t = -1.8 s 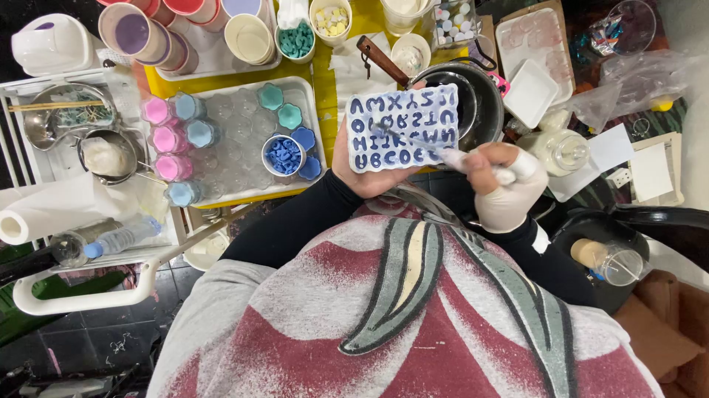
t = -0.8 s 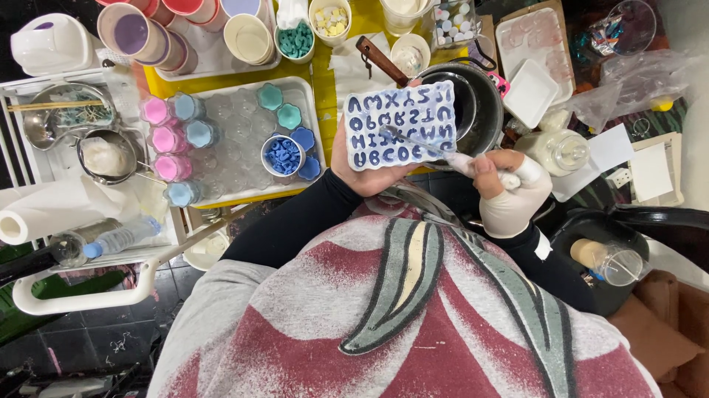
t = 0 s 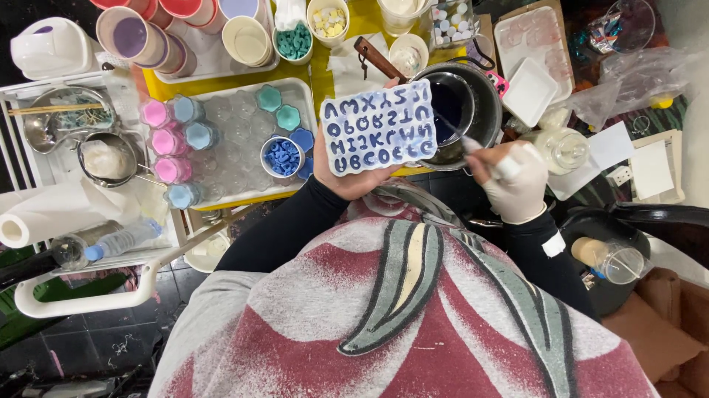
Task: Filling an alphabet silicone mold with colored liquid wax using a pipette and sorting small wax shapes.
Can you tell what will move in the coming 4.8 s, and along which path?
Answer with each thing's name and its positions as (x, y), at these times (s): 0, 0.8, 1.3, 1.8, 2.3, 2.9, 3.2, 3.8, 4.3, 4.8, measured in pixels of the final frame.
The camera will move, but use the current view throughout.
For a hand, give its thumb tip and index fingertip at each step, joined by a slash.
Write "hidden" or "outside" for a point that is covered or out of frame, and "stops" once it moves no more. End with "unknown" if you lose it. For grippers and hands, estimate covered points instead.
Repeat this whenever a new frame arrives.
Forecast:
thin metal spatula with white handle: (468, 143) (522, 125) (481, 116) (472, 125) (472, 138) (486, 137) (473, 129) (466, 146) (462, 150) (478, 147)
right hand: (468, 157)/(478, 156) (571, 125)/(566, 130) (522, 126)/(516, 135) (510, 136)/(509, 146) (517, 146)/(511, 156) (540, 136)/(528, 146) (516, 131)/(508, 141) (508, 145)/(501, 152) (504, 148)/(499, 157) (533, 134)/(522, 145)

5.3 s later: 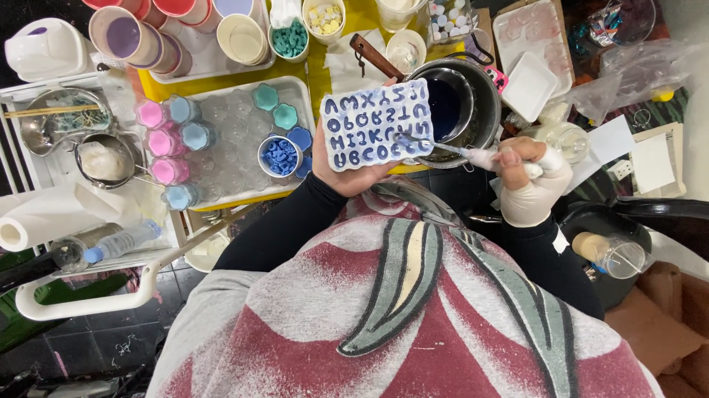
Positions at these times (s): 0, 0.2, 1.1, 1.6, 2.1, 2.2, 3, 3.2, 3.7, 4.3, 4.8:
thin metal spatula with white handle: (469, 154) (470, 156) (480, 146) (481, 155) (497, 150) (500, 145) (468, 130) (477, 121) (498, 118) (485, 142) (483, 137)
left hand: (331, 96)/(394, 85) (331, 95)/(391, 83) (332, 94)/(396, 85) (332, 92)/(395, 84) (329, 92)/(392, 82) (328, 93)/(391, 82) (319, 96)/(384, 82) (318, 96)/(383, 83) (318, 98)/(377, 80) (328, 95)/(390, 79) (333, 96)/(396, 84)
right hand: (508, 153)/(504, 162) (512, 155)/(508, 163) (524, 149)/(519, 163) (525, 155)/(520, 168) (552, 146)/(540, 161) (553, 143)/(540, 157) (473, 140)/(485, 145) (502, 119)/(503, 126) (539, 110)/(531, 121) (528, 137)/(526, 143) (525, 131)/(517, 147)

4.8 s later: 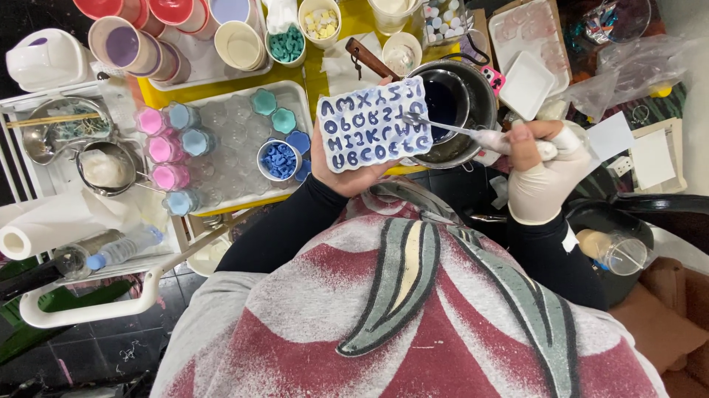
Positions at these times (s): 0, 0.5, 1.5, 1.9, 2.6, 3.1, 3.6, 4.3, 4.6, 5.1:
thin metal spatula with white handle: (479, 135) (470, 148) (473, 152) (486, 147) (493, 119) (493, 135) (471, 144) (452, 154) (454, 128) (441, 152)
left hand: (328, 98)/(390, 84) (327, 99)/(390, 87) (322, 98)/(388, 86) (321, 100)/(387, 89) (324, 99)/(394, 94) (325, 99)/(395, 94) (331, 99)/(402, 93) (329, 98)/(399, 91) stops
right hand: (520, 128)/(513, 144) (511, 133)/(509, 144) (516, 131)/(513, 147) (533, 125)/(528, 134) (540, 104)/(534, 116) (543, 113)/(533, 132) (509, 120)/(506, 134) (492, 140)/(489, 149) (493, 124)/(493, 128) (478, 143)/(478, 149)

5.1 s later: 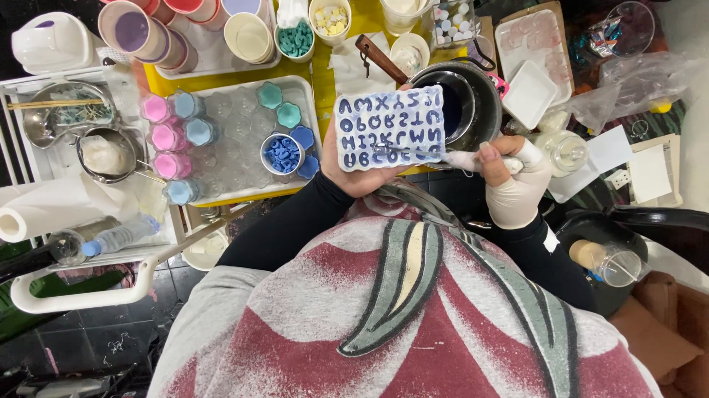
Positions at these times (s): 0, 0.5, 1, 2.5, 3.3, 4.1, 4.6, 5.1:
alphabet silicone mold: (390, 128) (392, 127) (391, 124) (392, 117) (393, 118) (395, 118) (390, 119) (367, 137)
thin metal spatula with white handle: (449, 157) (470, 147) (464, 153) (457, 152) (443, 162) (435, 154) (457, 147) (477, 131)
left hand: (345, 94)/(408, 89) (344, 94)/(409, 90) (349, 94)/(407, 87) (343, 86)/(407, 79) (345, 90)/(405, 85) (346, 88)/(410, 81) (338, 89)/(406, 80) (317, 103)/(388, 96)
right hand: (486, 149)/(485, 156) (520, 132)/(513, 143) (507, 149)/(502, 157) (504, 139)/(498, 148) (484, 145)/(480, 156) (469, 151)/(471, 156) (510, 135)/(504, 142) (475, 167)/(492, 150)

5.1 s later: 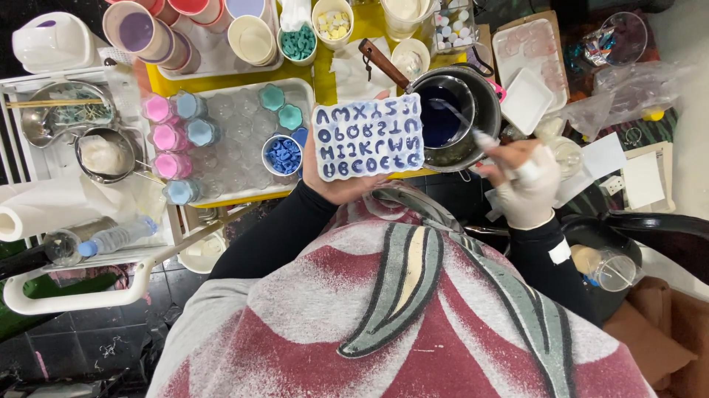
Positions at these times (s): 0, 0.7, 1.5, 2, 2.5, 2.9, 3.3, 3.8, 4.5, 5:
alphabet silicone mold: (367, 137) (365, 138) (393, 139) (398, 137) (397, 136) (398, 137) (399, 133) (398, 134) (382, 138) (391, 136)
thin metal spatula with white handle: (476, 133) (481, 132) (443, 133) (432, 141) (456, 143) (452, 128) (455, 140) (497, 141) (490, 125) (516, 135)
left hand: (318, 102)/(388, 97) (312, 104)/(385, 97) (345, 98)/(416, 98) (348, 93)/(421, 96) (348, 96)/(420, 97) (350, 96)/(421, 97) (351, 94)/(421, 96) (350, 94)/(420, 95) (330, 100)/(402, 98) (343, 98)/(412, 99)
right hand: (474, 168)/(491, 152) (491, 150)/(500, 147) (465, 145)/(469, 144) (455, 152)/(460, 149) (495, 136)/(488, 140) (485, 135)/(484, 135) (490, 145)/(488, 145) (546, 141)/(537, 145) (529, 118)/(524, 124) (567, 133)/(562, 142)

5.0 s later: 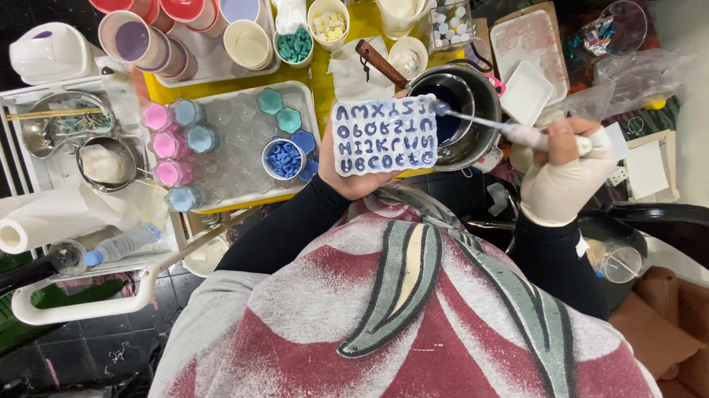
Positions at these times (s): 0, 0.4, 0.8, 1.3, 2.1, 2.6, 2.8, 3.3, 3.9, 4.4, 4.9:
alphabet silicone mold: (384, 135) (398, 138) (394, 137) (398, 141) (387, 139) (376, 142) (369, 145) (353, 148) (346, 146) (353, 140) (373, 137)
thin metal spatula with white handle: (510, 129) (452, 139) (453, 151) (454, 136) (449, 140) (445, 141) (445, 123) (427, 131) (505, 99) (478, 105) (513, 117)
left hand: (334, 98)/(404, 97) (348, 97)/(421, 100) (343, 98)/(417, 99) (349, 98)/(422, 101) (334, 99)/(407, 98) (322, 106)/(393, 101) (314, 109)/(388, 103) (293, 116)/(369, 105) (287, 119)/(360, 104) (298, 111)/(366, 99) (323, 102)/(393, 97)
right hand: (560, 125)/(556, 134) (486, 139)/(486, 147) (480, 156)/(483, 169) (492, 132)/(492, 139) (487, 128)/(483, 144) (487, 123)/(485, 133) (486, 109)/(485, 117) (461, 108)/(459, 124) (560, 82)/(550, 96) (489, 110)/(498, 111) (552, 113)/(550, 119)

